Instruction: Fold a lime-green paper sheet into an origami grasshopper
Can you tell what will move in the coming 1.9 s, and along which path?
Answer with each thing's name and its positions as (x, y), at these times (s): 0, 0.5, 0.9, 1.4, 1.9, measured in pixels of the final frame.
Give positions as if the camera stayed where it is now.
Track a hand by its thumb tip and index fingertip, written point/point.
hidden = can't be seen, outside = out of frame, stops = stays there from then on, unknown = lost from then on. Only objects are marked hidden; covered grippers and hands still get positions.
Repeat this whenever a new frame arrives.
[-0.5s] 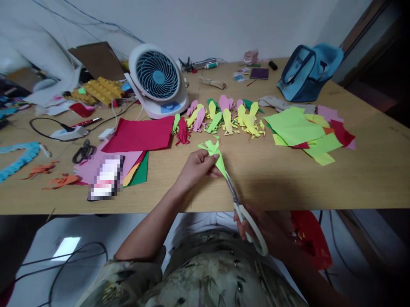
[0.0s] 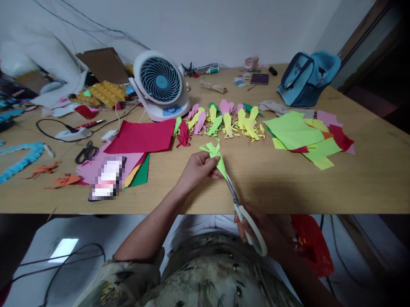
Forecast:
right hand: (242, 228)/(246, 232) (239, 225)/(245, 232) (236, 225)/(242, 231) (237, 225)/(242, 231) (237, 221)/(242, 230)

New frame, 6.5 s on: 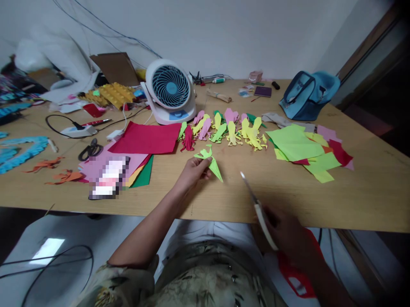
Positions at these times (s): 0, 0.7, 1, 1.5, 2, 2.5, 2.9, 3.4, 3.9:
lime-green folded paper grasshopper: (211, 161) (213, 168) (225, 165) (221, 163) stops
white-handled scissors: (259, 211) (284, 188) (293, 179) stops
left hand: (216, 158)/(211, 168) (221, 165)/(214, 168) (231, 165)/(225, 166) (227, 165)/(219, 166) (223, 161)/(215, 166) (224, 162)/(218, 168) (224, 162)/(219, 168) (225, 163)/(220, 166) (225, 164)/(224, 163)

